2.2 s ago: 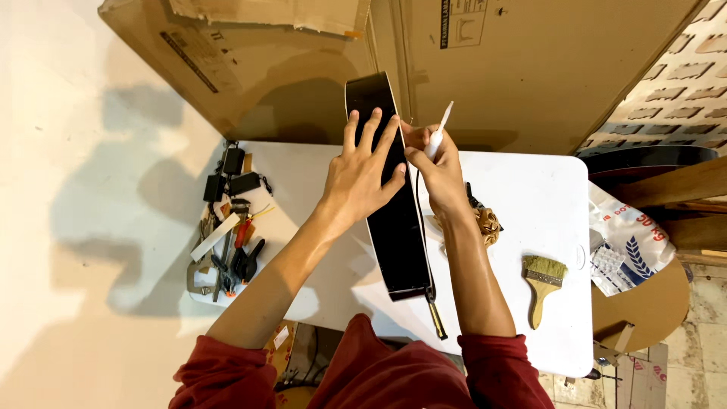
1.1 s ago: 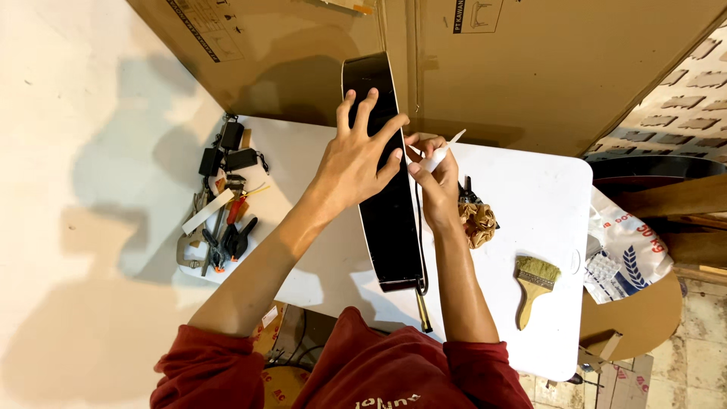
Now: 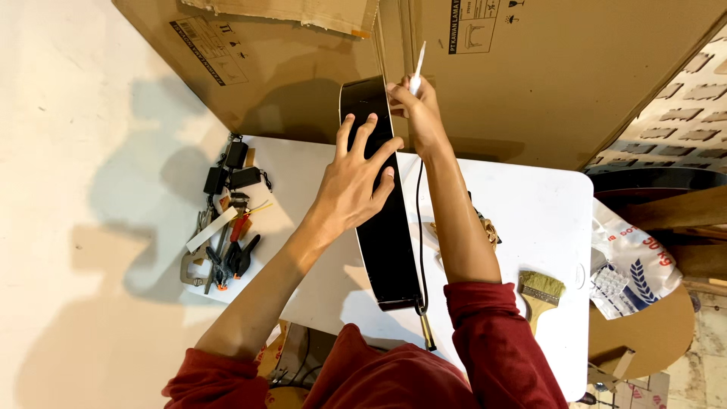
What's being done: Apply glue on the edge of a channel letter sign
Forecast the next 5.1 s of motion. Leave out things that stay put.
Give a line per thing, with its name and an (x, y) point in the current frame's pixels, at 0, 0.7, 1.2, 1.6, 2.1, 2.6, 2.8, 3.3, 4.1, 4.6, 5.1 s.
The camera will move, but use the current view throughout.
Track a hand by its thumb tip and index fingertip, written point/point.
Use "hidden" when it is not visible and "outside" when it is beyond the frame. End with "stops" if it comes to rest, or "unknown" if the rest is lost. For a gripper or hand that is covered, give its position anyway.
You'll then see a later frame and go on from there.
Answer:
small white glue bottle with long nozzle and orange label: (415, 85) (406, 86) (416, 92) (455, 132) (458, 120) (446, 100) (448, 98) (443, 98) stops
right hand: (387, 90)/(402, 88) (384, 90)/(397, 88) (406, 75)/(406, 79) (454, 139)/(443, 134) (451, 132)/(443, 118) (450, 106)/(434, 92) (457, 99)/(442, 94) (455, 95)/(437, 97) (452, 93)/(435, 95) (449, 101)/(436, 94) (447, 100)/(435, 93)

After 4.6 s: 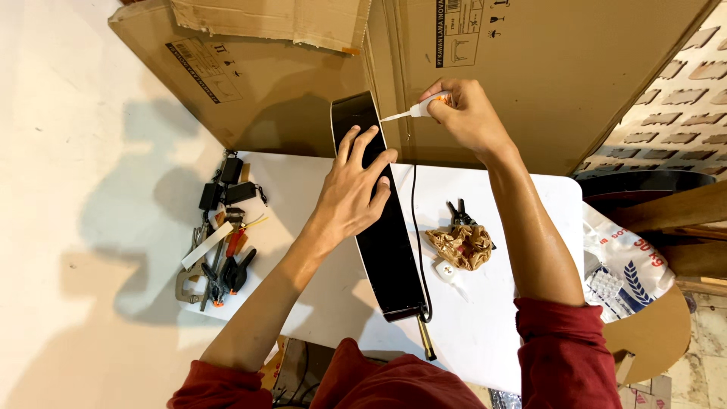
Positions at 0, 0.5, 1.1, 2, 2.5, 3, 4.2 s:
small white glue bottle with long nozzle and orange label: (427, 107) (424, 107) (455, 120) (451, 179) (450, 175) (444, 168) (447, 167)
right hand: (433, 112)/(421, 106) (432, 111)/(419, 105) (466, 122)/(449, 116) (459, 183)/(445, 172) (456, 181)/(444, 169) (452, 174)/(438, 163) (455, 175)/(441, 162)

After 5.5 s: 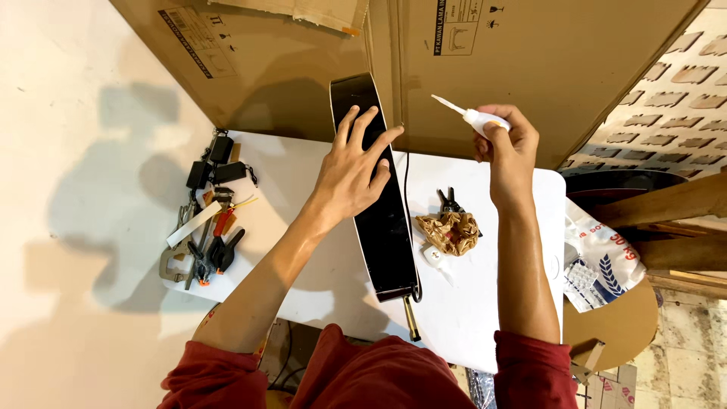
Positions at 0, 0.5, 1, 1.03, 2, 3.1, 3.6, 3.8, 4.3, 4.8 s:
round black-sided channel letter sign: (376, 189) (374, 190) (367, 183) (366, 183) (362, 188) (365, 201) (362, 209) (361, 209) (365, 216) (373, 218)
small white glue bottle with long nozzle and orange label: (482, 122) (449, 205) (447, 230) (450, 230) (531, 268) (438, 257) (452, 197) (468, 173) (438, 169) (413, 177)
left hand: (381, 164)/(398, 133) (369, 145)/(349, 103) (346, 124)/(366, 100) (346, 123)/(366, 100) (346, 122)/(364, 100) (350, 148)/(358, 119) (353, 150)/(349, 152) (337, 147)/(334, 173) (344, 159)/(335, 160) (356, 160)/(347, 157)
right hand: (485, 127)/(478, 113) (447, 207)/(451, 192) (434, 234)/(439, 220) (438, 235)/(443, 222) (508, 270)/(508, 265) (416, 275)/(426, 255) (424, 206)/(442, 196) (436, 182)/(455, 176) (407, 181)/(420, 171) (384, 199)/(399, 182)

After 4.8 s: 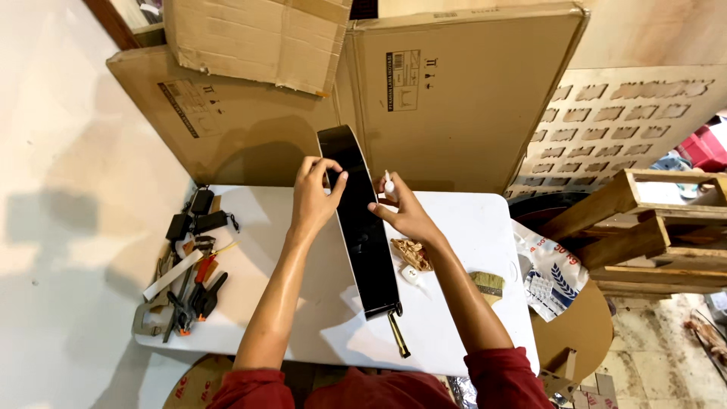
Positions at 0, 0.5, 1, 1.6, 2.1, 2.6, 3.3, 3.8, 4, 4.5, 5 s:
round black-sided channel letter sign: (361, 222) (361, 222) (359, 218) (358, 217) (357, 212) (356, 199) (348, 202) stops
small white glue bottle with long nozzle and orange label: (389, 185) (386, 178) (384, 169) (386, 161) (396, 218) (397, 263) (382, 155) (377, 157) (378, 152) (378, 150) (379, 141)
left hand: (344, 175)/(337, 174) (342, 172)/(336, 168) (343, 169)/(338, 163) (339, 165)/(336, 159) (331, 156)/(335, 141) (342, 189)/(346, 169) (349, 162)/(346, 144) (359, 168)/(347, 149) stops
right hand: (368, 205)/(379, 191) (368, 202)/(378, 183) (373, 194)/(373, 174) (379, 183)/(373, 166) (386, 266)/(387, 225) (384, 289)/(389, 264) (362, 167)/(372, 155) (361, 172)/(371, 156) (361, 172)/(369, 154) (368, 164)/(371, 151) (364, 164)/(369, 145)

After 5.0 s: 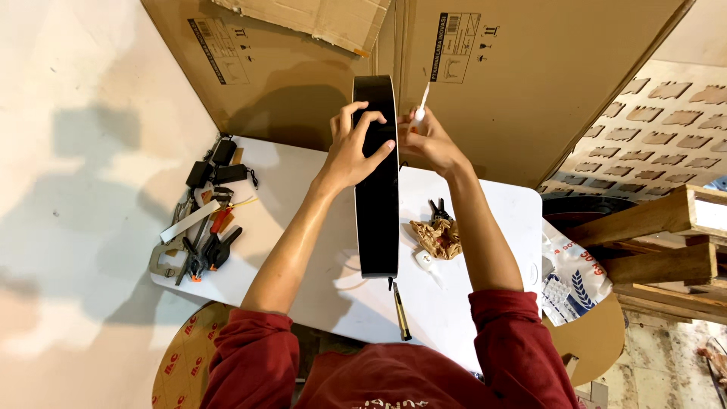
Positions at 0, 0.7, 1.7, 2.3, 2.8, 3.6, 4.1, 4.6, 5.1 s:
round black-sided channel letter sign: (376, 178) (377, 178) (381, 176) (375, 171) (383, 170) (386, 160) stops
small white glue bottle with long nozzle and orange label: (419, 115) (414, 110) (418, 110) (412, 129) (416, 131) (411, 134) (413, 129) (420, 120) (422, 119)
left hand: (392, 145)/(383, 122) (387, 138)/(383, 126) (395, 138)/(355, 91) (397, 126)/(367, 84) (394, 128)/(380, 89) (396, 126)/(390, 84) (392, 126)/(389, 85) (392, 130)/(391, 86) (396, 138)/(397, 89)
right hand: (398, 139)/(407, 118) (395, 133)/(403, 113) (407, 135)/(409, 115) (387, 142)/(405, 125) (388, 143)/(407, 125) (384, 144)/(405, 128) (389, 144)/(408, 126) (394, 138)/(411, 117) (398, 140)/(414, 118)

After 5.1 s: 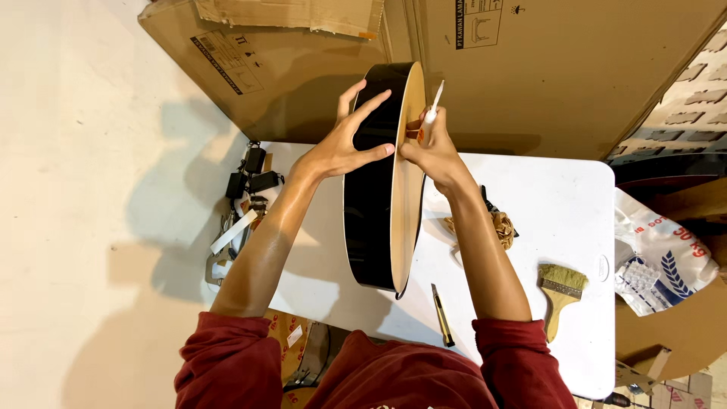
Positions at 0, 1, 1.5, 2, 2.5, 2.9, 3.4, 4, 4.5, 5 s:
round black-sided channel letter sign: (384, 178) (381, 183) (378, 185) (376, 183) (376, 185) (375, 185) (379, 183) (388, 181) (386, 198) (392, 186)
small white glue bottle with long nozzle and orange label: (428, 120) (434, 135) (424, 124) (421, 120) (423, 121) (410, 108) (412, 93) (412, 88) (422, 91) (203, 354)
left hand: (394, 154)/(389, 93) (388, 160)/(385, 98) (390, 166)/(387, 103) (389, 166)/(385, 103) (388, 164)/(384, 101) (366, 119)/(362, 72) outside/(492, 404) outside (363, 179)/(365, 158) (384, 110)/(383, 87)
right hand: (401, 150)/(419, 120) (411, 152)/(425, 130) (396, 154)/(417, 124) (396, 156)/(415, 124) (398, 153)/(415, 124) (371, 115)/(404, 111) (372, 96)/(404, 93) (364, 96)/(403, 88) (390, 91)/(413, 90) (210, 398)/(208, 351)

